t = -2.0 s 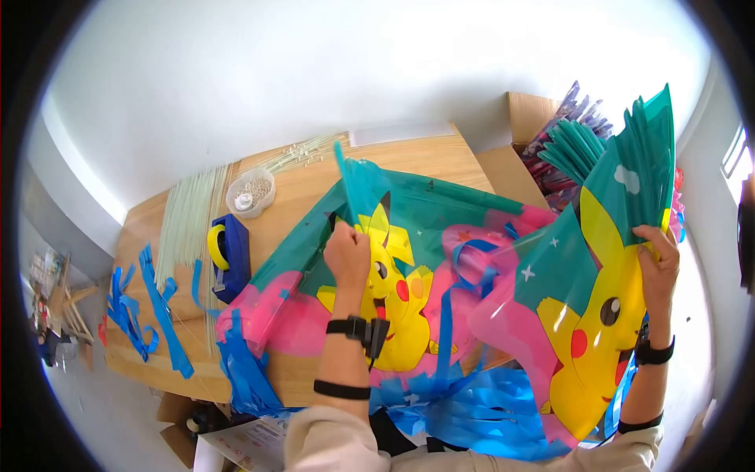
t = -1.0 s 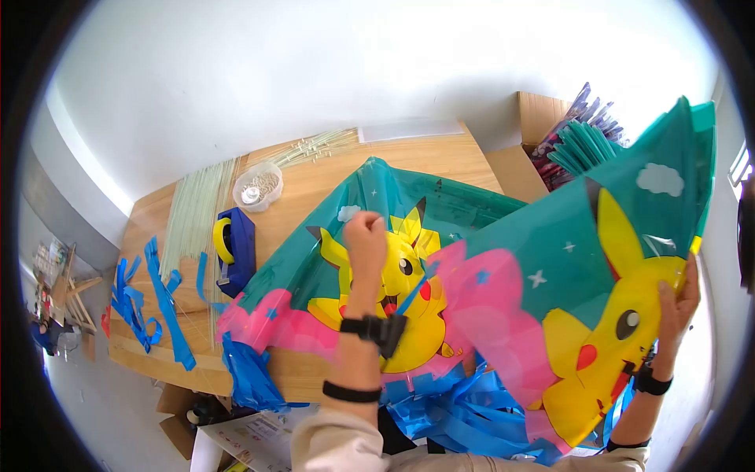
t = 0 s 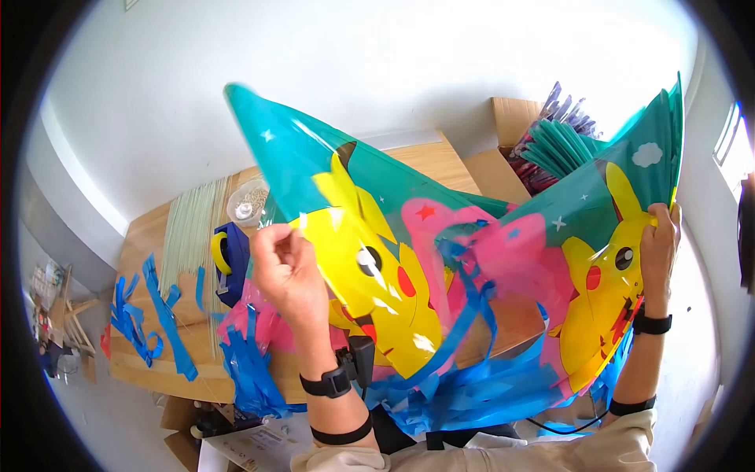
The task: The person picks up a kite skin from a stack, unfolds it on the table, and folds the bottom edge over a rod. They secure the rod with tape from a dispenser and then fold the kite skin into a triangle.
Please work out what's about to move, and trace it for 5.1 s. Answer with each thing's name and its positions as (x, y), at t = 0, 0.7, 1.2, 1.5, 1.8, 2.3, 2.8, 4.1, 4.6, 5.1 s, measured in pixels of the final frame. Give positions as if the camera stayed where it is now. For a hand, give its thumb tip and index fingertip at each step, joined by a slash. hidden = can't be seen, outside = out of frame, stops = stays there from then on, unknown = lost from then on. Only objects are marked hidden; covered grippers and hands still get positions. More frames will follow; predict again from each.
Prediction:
bunch of Pikachu kites: (608, 260) (624, 288) hidden (665, 156) (627, 183) stops
bunch of Pikachu kites: hidden (386, 277) (386, 277) (386, 277) (386, 277) (388, 277) (438, 282) (473, 306) (509, 274) (559, 251)
Pikachu kite: hidden hidden hidden hidden hidden hidden hidden (375, 247) (372, 257) (393, 243)
left hand: (296, 235)/(292, 232) (545, 279)/(547, 264) (483, 251)/(484, 250) (434, 261)/(434, 261) (376, 245)/(370, 248) (370, 241)/(367, 245) (412, 239)/(409, 237) (371, 242)/(368, 246) (338, 230)/(335, 230) (458, 228)/(455, 221)
right hand: (654, 228)/(650, 211) (682, 289)/(685, 258) unknown

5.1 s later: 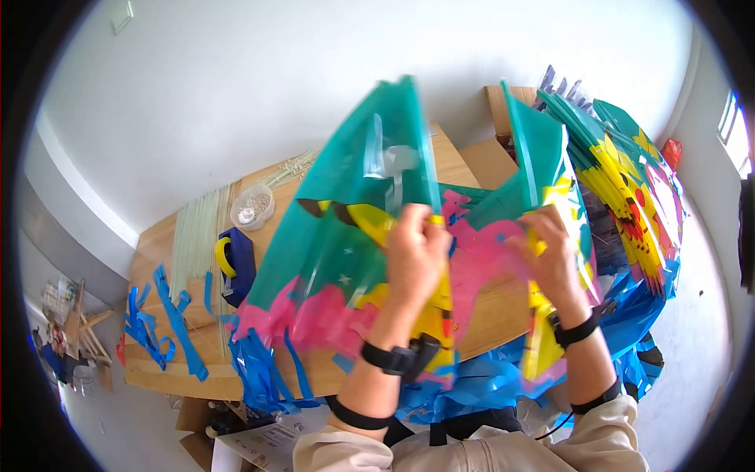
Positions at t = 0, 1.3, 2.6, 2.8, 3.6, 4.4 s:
bunch of Pikachu kites: (549, 242) (590, 254) (585, 276) (614, 249) (579, 274) (570, 271)
Pikachu kite: hidden hidden (382, 266) (355, 257) hidden hidden
left hand: (435, 224)/(433, 217) (377, 231)/(373, 237) (352, 220)/(347, 225) (323, 208)/(318, 216) (376, 227)/(372, 232) (348, 229)/(345, 234)
right hand: (514, 242)/(523, 226) (615, 238)/(614, 226) (650, 236)/(650, 227) (665, 221)/(663, 212) (641, 245)/(660, 203) (603, 251)/(600, 236)

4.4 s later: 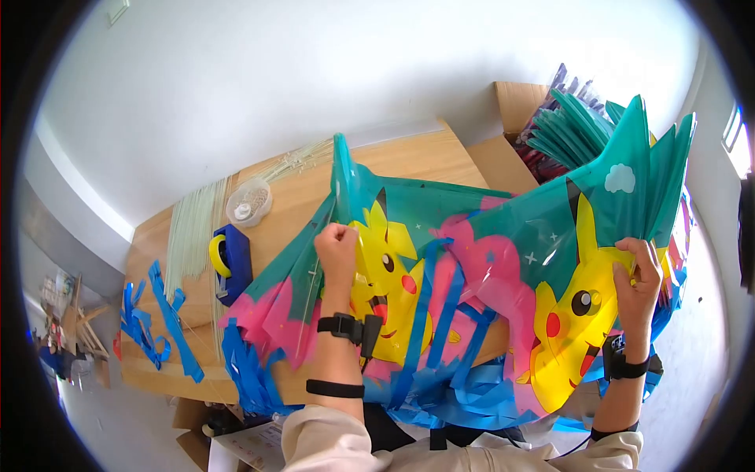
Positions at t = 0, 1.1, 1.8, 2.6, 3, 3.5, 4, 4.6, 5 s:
bunch of Pikachu kites: (584, 283) (613, 290) (585, 273) (562, 264) (587, 293) (592, 297) (588, 291) (582, 290) (573, 284)
Pikachu kite: hidden hidden hidden (372, 272) (372, 272) (392, 266) (388, 266) (391, 272) (379, 285)
left hand: (350, 231)/(346, 237) (375, 234)/(371, 238) (360, 232)/(356, 238) (569, 328)/(570, 316) (384, 226)/(380, 228) (371, 225)/(365, 229) (373, 226)/(369, 230) (367, 230)/(364, 236) (350, 243)/(346, 250)
right hand: (620, 266)/(620, 250) (669, 279)/(687, 243) (623, 287)/(620, 260) (554, 342)/(585, 300) (654, 292)/(679, 242) (635, 287)/(657, 242) (625, 293)/(647, 245) (615, 295)/(628, 250) (613, 293)/(614, 273)

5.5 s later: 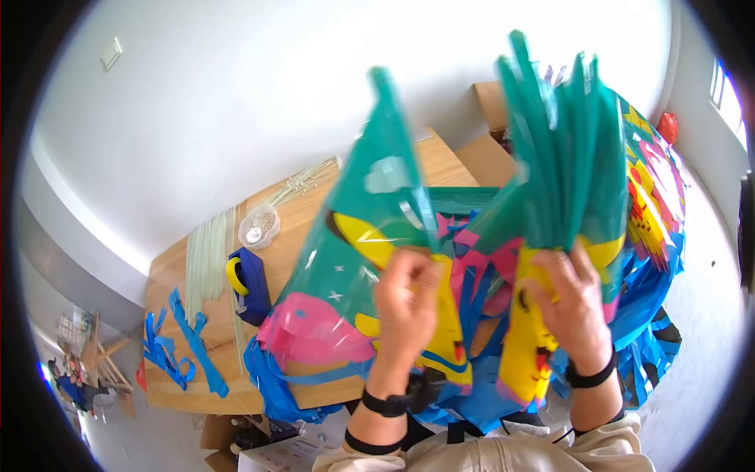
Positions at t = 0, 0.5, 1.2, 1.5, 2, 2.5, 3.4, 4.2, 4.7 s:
bunch of Pikachu kites: (549, 242) (624, 279) hidden (627, 161) (628, 171) stops
Pikachu kite: (383, 260) (516, 282) (598, 293) (597, 289) (612, 283) (543, 242) (522, 246) (505, 225) (494, 251)
Pikachu kite: hidden (390, 276) (390, 276) (390, 276) (390, 276) (390, 276) (390, 276) (387, 275) (373, 282)
left hand: (438, 265)/(431, 269) (498, 291)/(497, 280) (488, 287)/(481, 285) (555, 311)/(559, 286) (560, 300)/(566, 296) (448, 277)/(453, 264) (408, 289)/(412, 290) (359, 231)/(357, 237) (341, 223)/(342, 230)
right hand: (528, 284)/(537, 261) (697, 273)/(699, 233) (697, 92)/(688, 80) (626, 175)/(610, 155) (636, 334)/(646, 328) (580, 299)/(590, 276) (561, 238)/(563, 238) (500, 256)/(492, 237) (518, 243)/(515, 239)

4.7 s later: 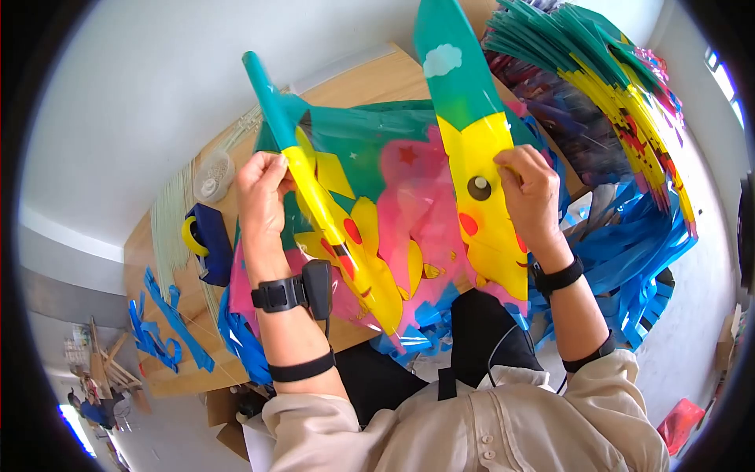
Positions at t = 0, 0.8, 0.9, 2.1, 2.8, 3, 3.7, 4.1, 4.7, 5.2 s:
bunch of Pikachu kites: hidden (464, 189) (489, 184) (606, 144) (598, 178) (619, 181) (529, 179) (487, 184) (598, 164) (561, 142)
Pikachu kite: hidden hidden hidden hidden (361, 210) (369, 209) (357, 216) (347, 217) hidden hidden
left hand: (280, 158)/(283, 166) (383, 167)/(386, 164) (338, 179)/(340, 176) (297, 181)/(299, 185) (346, 171)/(349, 169) (337, 175)/(335, 181) (333, 163)/(332, 168) (377, 169)/(374, 177) (325, 177)/(324, 180) (342, 176)/(339, 180)
right hand: (507, 167)/(503, 162) (530, 150)/(532, 153) (561, 145)/(562, 145) (640, 121)/(635, 100) (661, 155)/(665, 137) (660, 156)/(666, 135) (555, 166)/(569, 123) (496, 174)/(479, 145) (656, 148)/(678, 122) (580, 151)/(609, 101)

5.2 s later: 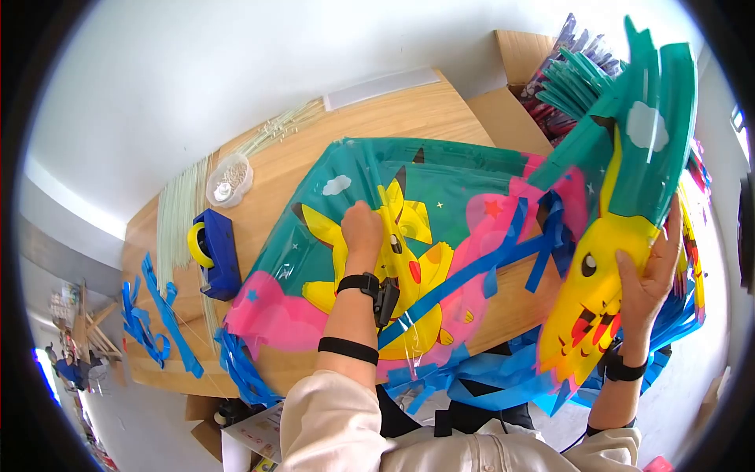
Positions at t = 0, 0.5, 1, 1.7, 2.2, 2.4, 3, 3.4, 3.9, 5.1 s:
bunch of Pikachu kites: (613, 236) (579, 242) (517, 256) (595, 243) (628, 221) (624, 240) (649, 244) (635, 219) (623, 215) (609, 199)
Pikachu kite: (383, 254) (358, 278) hidden hidden hidden hidden hidden hidden hidden hidden
Pikachu kite: hidden hidden hidden (375, 263) (375, 263) (375, 263) (389, 251) (387, 247) (380, 251) (504, 330)
left hand: (370, 212)/(365, 216) (347, 222)/(343, 230) (488, 256)/(481, 248) (462, 287)/(438, 280) (588, 409)/(571, 396) (599, 435)/(594, 416) (374, 219)/(371, 224) (364, 209)/(362, 211) (361, 207)/(356, 211) (475, 256)/(474, 253)
right hand: (629, 248)/(669, 204) (599, 250)/(600, 240) (567, 275)/(565, 263) (653, 249)/(653, 259) (652, 237)/(649, 249) (638, 249)/(637, 241) (712, 246)/(713, 234) (663, 231)/(687, 203) (659, 213)/(687, 185) (625, 217)/(617, 200)

